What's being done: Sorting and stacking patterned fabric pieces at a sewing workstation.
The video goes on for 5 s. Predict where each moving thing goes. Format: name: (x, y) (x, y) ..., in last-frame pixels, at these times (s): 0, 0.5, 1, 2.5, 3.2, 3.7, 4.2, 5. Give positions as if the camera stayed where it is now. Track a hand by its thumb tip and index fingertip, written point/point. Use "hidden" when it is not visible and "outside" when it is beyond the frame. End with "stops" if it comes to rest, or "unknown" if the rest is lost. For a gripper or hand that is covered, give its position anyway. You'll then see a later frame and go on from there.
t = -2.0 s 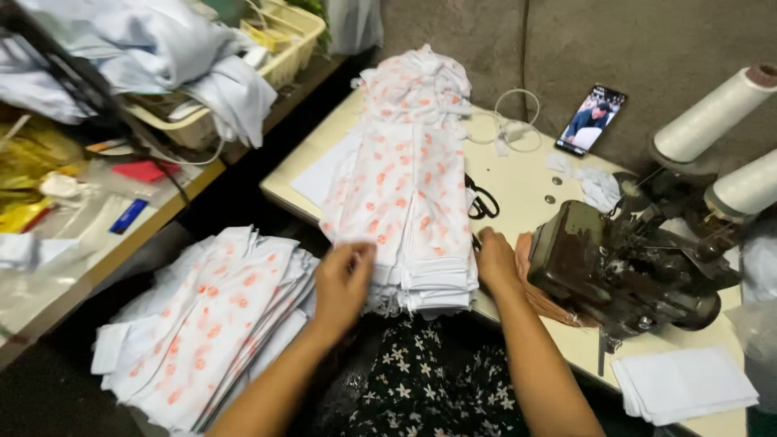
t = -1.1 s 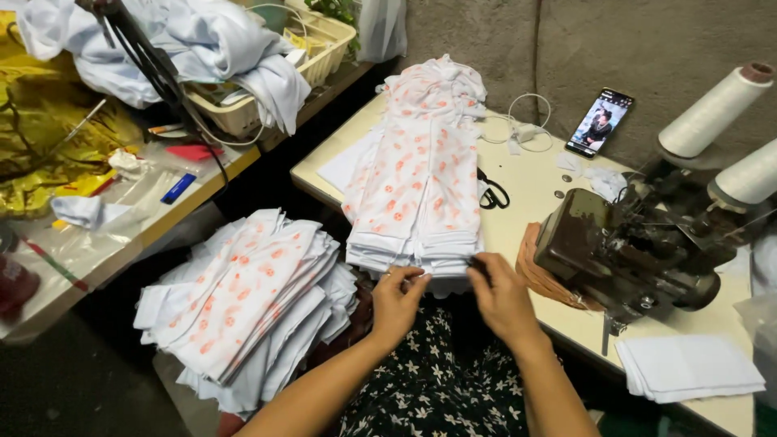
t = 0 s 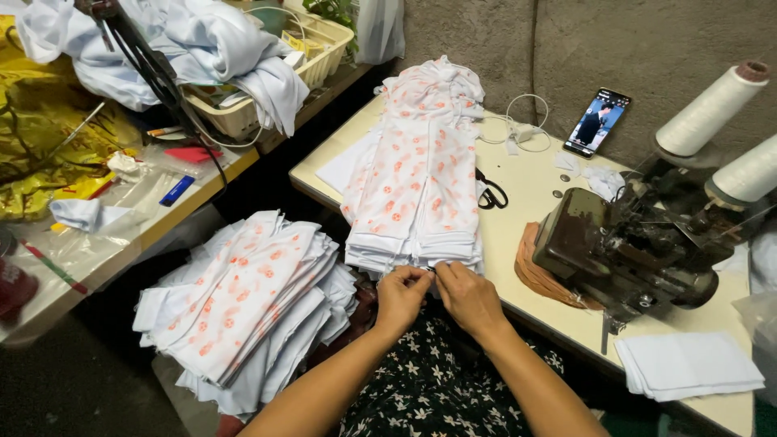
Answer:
small black thread snips: (433, 271) (455, 286) (433, 283) (418, 234) (431, 245) (398, 250) (386, 248) (387, 245)
left hand: (432, 277)/(432, 277) (426, 284)/(419, 286) (419, 281)/(420, 284) (390, 246)/(388, 260) (381, 247)/(383, 261) (377, 251)/(381, 266) stops
right hand: (436, 277)/(440, 276) (449, 293)/(455, 285) (433, 292)/(440, 281) (410, 241)/(418, 229) (420, 250)/(427, 235) (392, 256)/(397, 247) (383, 255)/(390, 252) (382, 250)/(392, 252)

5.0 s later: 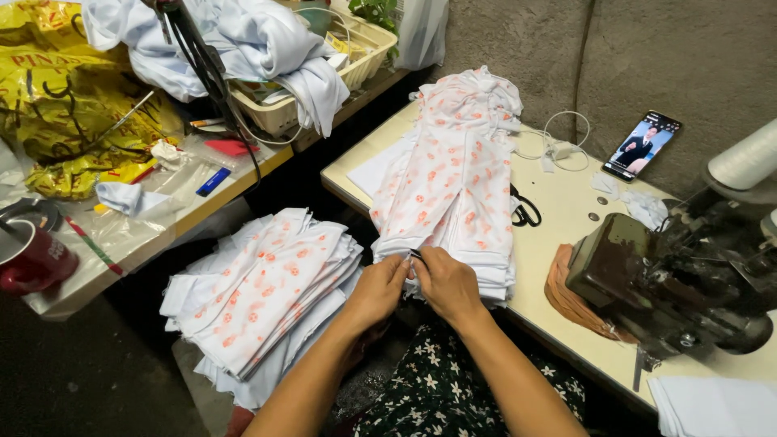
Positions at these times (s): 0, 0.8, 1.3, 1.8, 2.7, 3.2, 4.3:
small black thread snips: (418, 255) (458, 248) (455, 258) (422, 265) (420, 261) (416, 268) hidden
left hand: (408, 261)/(409, 278) (447, 274)/(435, 286) (405, 250)/(409, 266) (407, 261)/(409, 275) (409, 276)/(409, 290) (404, 277)/(406, 294) (607, 390)/(611, 400)
right hand: (413, 260)/(422, 262) (445, 259)/(452, 249) (444, 262)/(449, 249) (417, 271)/(423, 262) (415, 268)/(426, 270) (413, 275)/(424, 274) (507, 413)/(509, 391)

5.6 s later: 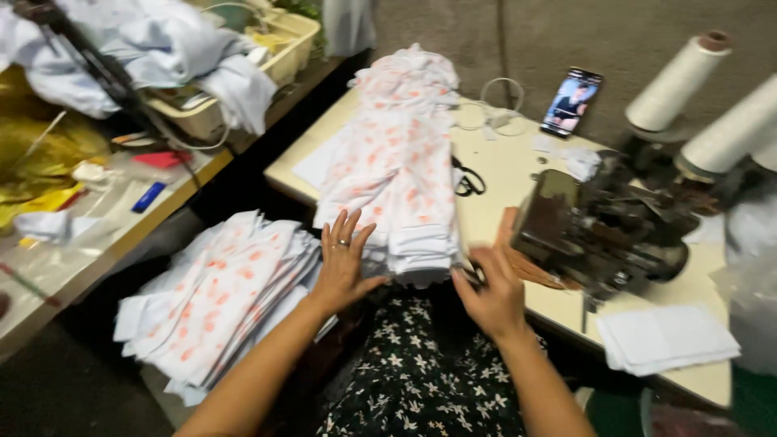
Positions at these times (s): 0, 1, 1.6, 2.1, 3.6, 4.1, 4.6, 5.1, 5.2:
small black thread snips: (475, 272) (408, 229) (403, 235) (380, 247) (346, 228) (350, 234) (347, 244) stops
left hand: (384, 280)/(375, 226) (332, 219)/(336, 224) (389, 253)/(375, 278) (341, 250)/(339, 263) (325, 231)/(335, 243) stops
right hand: (453, 271)/(467, 255) (397, 237)/(403, 222) (389, 244)/(395, 226) (371, 253)/(375, 237) (345, 234)/(350, 230) (347, 239)/(354, 238) (342, 251)/(350, 246) stops

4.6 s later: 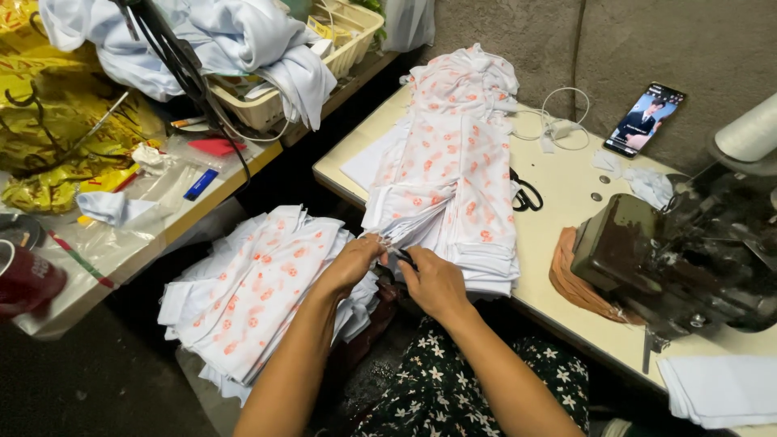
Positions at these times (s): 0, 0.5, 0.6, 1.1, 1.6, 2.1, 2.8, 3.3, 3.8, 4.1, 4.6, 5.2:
small black thread snips: (404, 256) (402, 253) (402, 253) (407, 256) (404, 257) (393, 238) (402, 250) (399, 253) (407, 256) (400, 252) (402, 255) (398, 260)
left hand: (384, 244)/(387, 249) (384, 243)/(388, 249) (383, 241)/(387, 250) (385, 243)/(388, 264) (390, 255)/(389, 266) (377, 238)/(381, 259) (381, 246)/(384, 264) (381, 254)/(384, 271) (384, 256)/(384, 276) (388, 261)/(387, 281) (393, 271)/(389, 286) (393, 275)/(389, 290)
right hand: (400, 263)/(406, 258) (402, 260)/(408, 258) (403, 260)/(409, 258) (405, 261)/(410, 264) (404, 264)/(409, 257) (394, 247)/(398, 241) (400, 259)/(406, 253) (397, 262)/(405, 257) (404, 264)/(413, 261) (398, 260)/(406, 259) (399, 263)/(410, 266) (396, 270)/(406, 274)

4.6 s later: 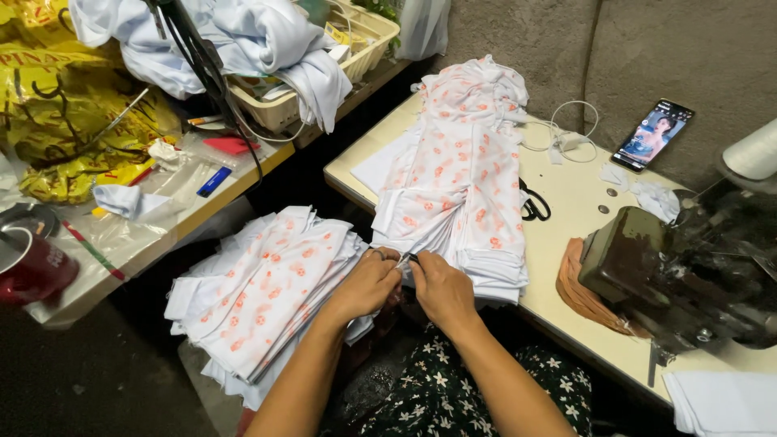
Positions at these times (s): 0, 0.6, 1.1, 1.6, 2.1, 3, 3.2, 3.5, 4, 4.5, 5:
small black thread snips: (413, 257) (409, 262) (415, 268) (484, 368) (433, 288) (468, 256) (460, 255) (442, 273) (434, 269) (459, 257) (448, 249)
left hand: (403, 273)/(398, 288) (404, 277)/(398, 291) (406, 284)/(397, 299) (426, 345)/(409, 362) (420, 343)/(412, 361) (395, 236)/(395, 245) (406, 255)/(407, 267) (421, 279)/(416, 290) (420, 280)/(416, 289) (401, 252)/(401, 263) (402, 266)/(408, 266)
right hand: (410, 264)/(420, 268) (406, 272)/(416, 276) (411, 275)/(420, 280) (477, 378)/(490, 381) (428, 296)/(438, 294) (457, 264)/(463, 257) (449, 260)/(456, 247) (440, 280)/(443, 273) (431, 275)/(436, 274) (445, 262)/(447, 260) (431, 257)/(436, 261)

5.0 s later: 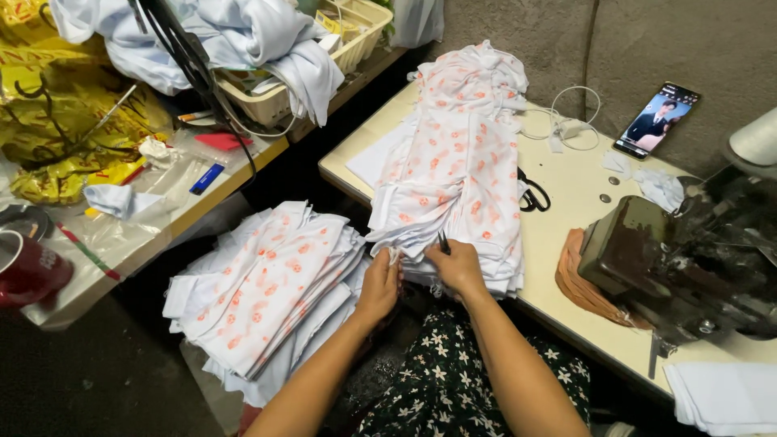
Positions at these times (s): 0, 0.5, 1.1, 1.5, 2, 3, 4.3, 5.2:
small black thread snips: (443, 244) (445, 264) (478, 288) (471, 282) (458, 253) (420, 263) (426, 268) (478, 276)
left hand: (396, 263)/(403, 262) (399, 279)/(402, 286) (455, 284)/(435, 295) (439, 277)/(435, 290) (403, 249)/(407, 266) (411, 264)/(411, 286) (420, 282)/(415, 294) (403, 291)/(400, 309)
right hand: (426, 252)/(431, 257) (427, 270)/(431, 264) (459, 290)/(461, 277) (454, 287)/(458, 270) (447, 257)/(453, 244) (419, 270)/(425, 268) (424, 276)/(431, 277) (468, 285)/(474, 281)

